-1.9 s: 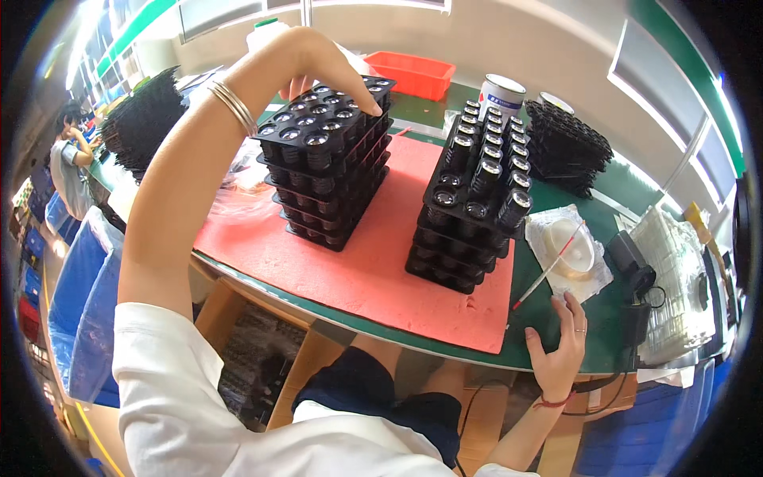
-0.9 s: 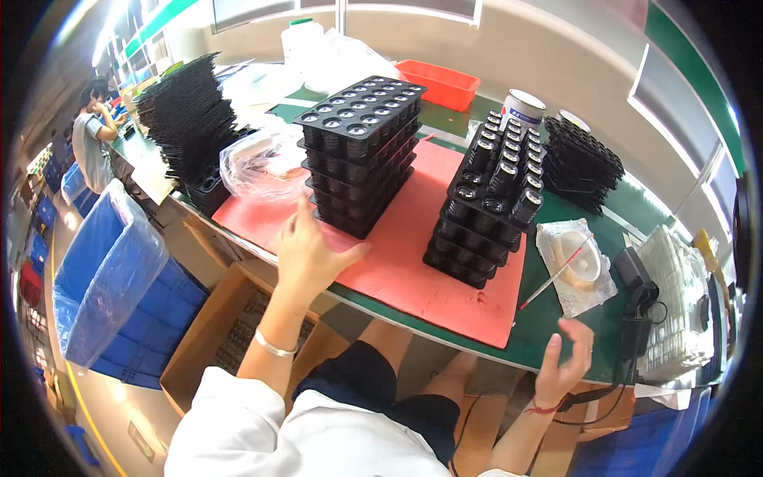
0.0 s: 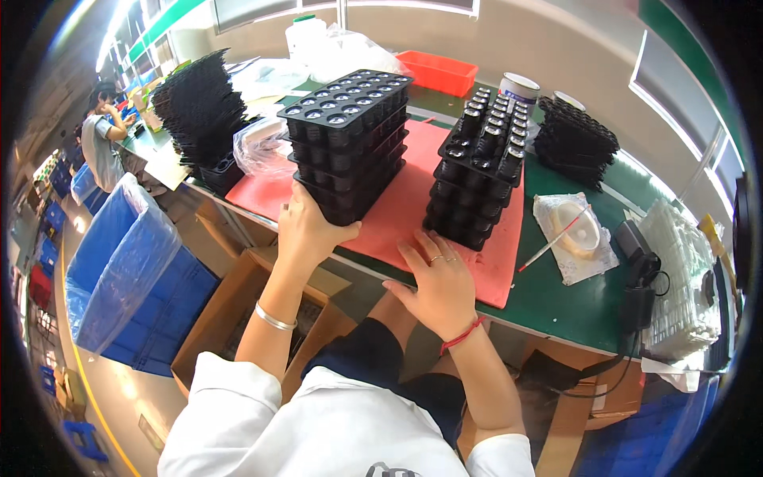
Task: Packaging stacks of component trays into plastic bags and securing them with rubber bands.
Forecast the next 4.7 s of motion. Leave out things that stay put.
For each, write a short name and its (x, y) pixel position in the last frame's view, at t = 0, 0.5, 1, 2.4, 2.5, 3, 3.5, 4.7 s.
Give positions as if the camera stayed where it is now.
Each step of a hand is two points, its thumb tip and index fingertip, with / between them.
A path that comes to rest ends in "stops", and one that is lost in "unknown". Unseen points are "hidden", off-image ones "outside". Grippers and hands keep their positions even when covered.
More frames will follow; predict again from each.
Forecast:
stack of black component trays with lid: (348, 145) (321, 173) (327, 167) stops
clear plastic bag: (263, 148) (263, 148) (257, 125) (257, 125) (250, 113) (299, 99) (303, 86) (303, 86)
yellow rubber band: hidden hidden hidden hidden (277, 162) (277, 162) (291, 160) (469, 242)
yellow rubber band: hidden hidden hidden hidden hidden (299, 174) (308, 165) (467, 255)
left hand: (354, 227)/(302, 186) (338, 269)/(277, 220) (270, 164)/(277, 151) (296, 157)/(277, 117) (296, 133)/(276, 96) (310, 119)/(304, 125) (299, 169)/(293, 166) (454, 259)/(448, 248)
right hand: (392, 281)/(404, 242) (395, 282)/(406, 242) (404, 288)/(413, 245) (413, 295)/(423, 251) (415, 296)/(426, 252) (414, 292)/(424, 254) (408, 290)/(417, 249) (482, 269)/(486, 258)

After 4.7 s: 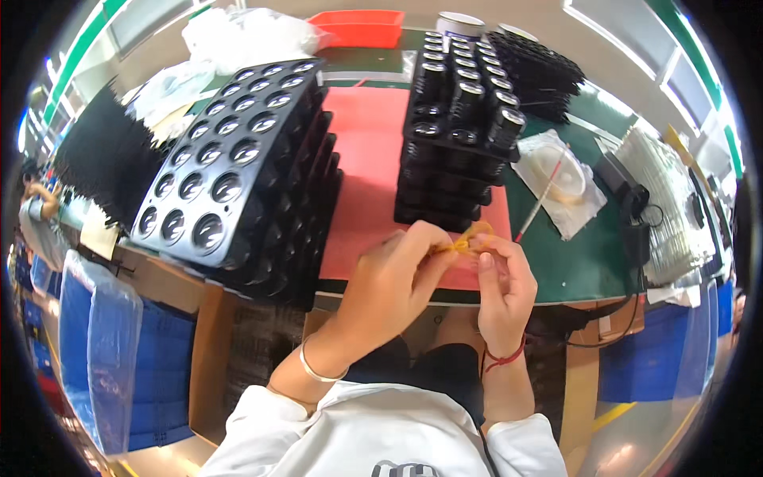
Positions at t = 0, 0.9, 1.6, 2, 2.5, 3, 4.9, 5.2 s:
yellow rubber band: (467, 242) (479, 236) (515, 244) (499, 283) (459, 335) (311, 426) (283, 145) (232, 169)
left hand: (448, 258)/(438, 248) (437, 259)/(442, 228) (437, 258)/(434, 249) (456, 282)/(448, 236) (428, 356)/(422, 352) (300, 422)/(287, 407) (304, 292)/(305, 284) (275, 308)/(301, 312)
right hand: (480, 255)/(480, 241) (488, 251)/(495, 251) (521, 261)/(522, 257) (514, 296)/(516, 288) (486, 300)/(491, 294) (449, 397)/(444, 419) (337, 207)/(184, 158) (175, 245)/(185, 153)

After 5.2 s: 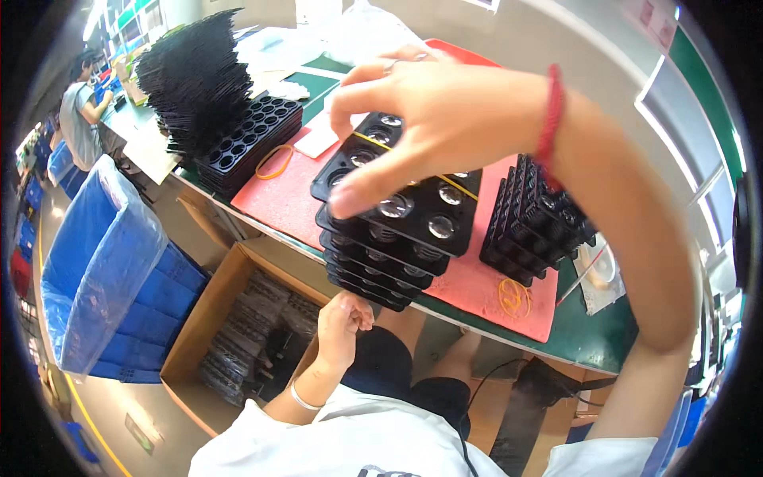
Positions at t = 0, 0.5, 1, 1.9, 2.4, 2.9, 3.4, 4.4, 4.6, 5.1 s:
stack of black component trays with lid: (399, 221) (399, 221) (399, 221) (397, 190) (397, 189) (399, 172) (390, 179) (413, 200) (438, 204) (444, 204)
yellow rubber band: (447, 180) (447, 180) (447, 180) (417, 149) (413, 146) (414, 138) (417, 142) (457, 125) (479, 127) (473, 125)
left hand: (338, 297)/(361, 310) (286, 189)/(302, 193) (337, 150)/(346, 145) (289, 177)/(297, 164) (298, 198)/(309, 179) (277, 184)/(293, 165) (267, 246)/(270, 211) (362, 316)/(298, 260) (379, 321)/(329, 295) (366, 322)/(342, 307)
right hand: (349, 211)/(353, 125) (526, 285)/(531, 276) (407, 313)/(442, 304) (426, 302)/(438, 304) (366, 298)/(395, 320) (434, 286)/(453, 303) (448, 278)/(451, 281) (507, 322)/(531, 298) (510, 318)/(534, 298) (512, 325)/(520, 318)

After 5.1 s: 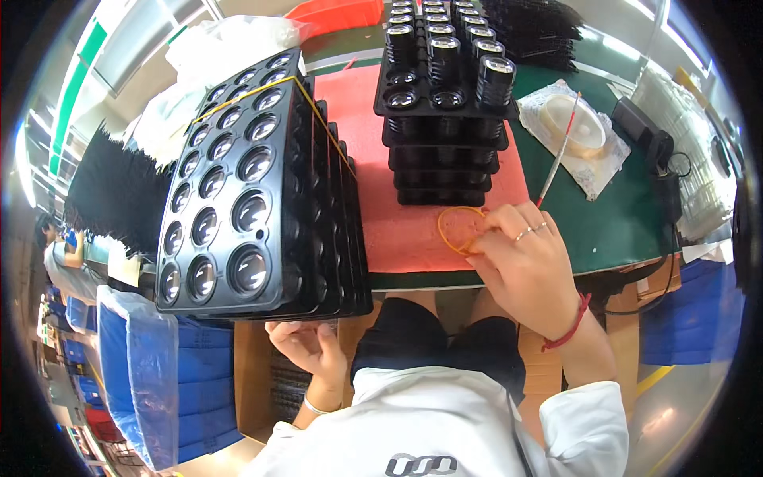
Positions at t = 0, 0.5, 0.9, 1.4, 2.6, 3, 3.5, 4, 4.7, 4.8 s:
yellow rubber band: (463, 230) (460, 229) (439, 374) (440, 344) (440, 339) (431, 351) (381, 418) (282, 303) (277, 142) (283, 139)
left hand: (321, 323)/(291, 320) (364, 356)/(359, 360) (449, 385)/(444, 316) (426, 341)/(431, 337) (449, 341)/(451, 321) (440, 342)/(439, 315) (363, 450)/(368, 432) (316, 452)/(315, 424) (328, 286)/(336, 308) (342, 280)/(350, 296)
right hand: (481, 260)/(484, 249) (490, 247)/(488, 240) (479, 348)/(477, 340) (486, 346)/(481, 338) (443, 326)/(441, 320) (440, 332)/(437, 323) (459, 371)/(445, 374) (427, 72)/(205, 95) (325, 102)/(197, 180) (323, 110)/(199, 180)

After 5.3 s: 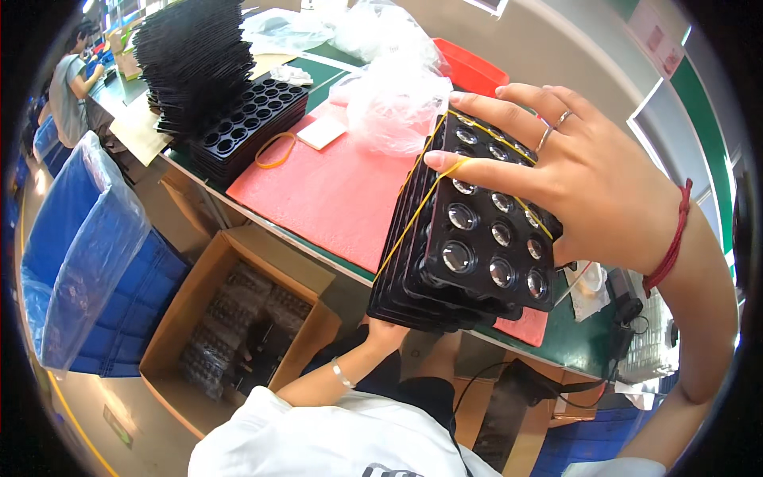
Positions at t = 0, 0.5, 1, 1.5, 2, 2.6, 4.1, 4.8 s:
stack of black component trays with lid: (465, 233) (465, 233) (465, 233) (465, 233) (438, 206) (439, 180) (426, 185) (418, 178)
clear plastic bag: (393, 110) (393, 110) (396, 95) (383, 46) (291, 91) (319, 156) hidden hidden
yellow rubber band: (489, 131) (489, 131) (489, 131) (489, 131) (492, 127) (487, 102) stops
yellow rubber band: (453, 169) (485, 191) (485, 191) (485, 191) (458, 163) (464, 123) (452, 127) (449, 124)
left hand: (407, 308)/(401, 283) (324, 311)/(330, 311) (372, 111)/(370, 77) (309, 63)/(294, 26) (307, 156)/(315, 138) (318, 193)/(322, 159) unknown
right hand: (544, 231)/(456, 165) (491, 246)/(468, 158) (555, 301)/(572, 289) (422, 330)/(453, 286) (397, 313)/(432, 280) (411, 277)/(442, 270) (446, 290)/(460, 287) (425, 294)/(446, 277)

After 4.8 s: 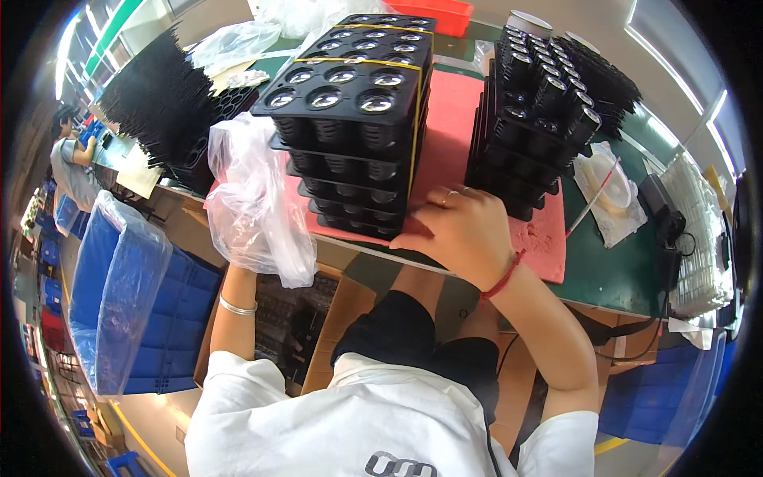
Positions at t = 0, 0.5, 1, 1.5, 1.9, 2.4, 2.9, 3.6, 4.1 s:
stack of black component trays with lid: (355, 125) (342, 120) (338, 108) (330, 104) (322, 114) stops
clear plastic bag: hidden hidden (238, 171) (221, 167) (394, 356) (452, 340) (441, 332) (442, 324) (434, 326)
yellow rubber band: (387, 27) (393, 29) (386, 30) (373, 32) (378, 105) stops
yellow rubber band: (360, 62) (336, 63) (309, 58) (289, 62) (292, 136) stops
right hand: (403, 243)/(424, 220) (362, 241)/(384, 231) (325, 217)/(333, 217) (304, 217)/(310, 218) (430, 346)/(427, 335) (490, 354)/(510, 312) (489, 335)/(494, 318) (498, 333)/(503, 323) (479, 334)/(486, 321)

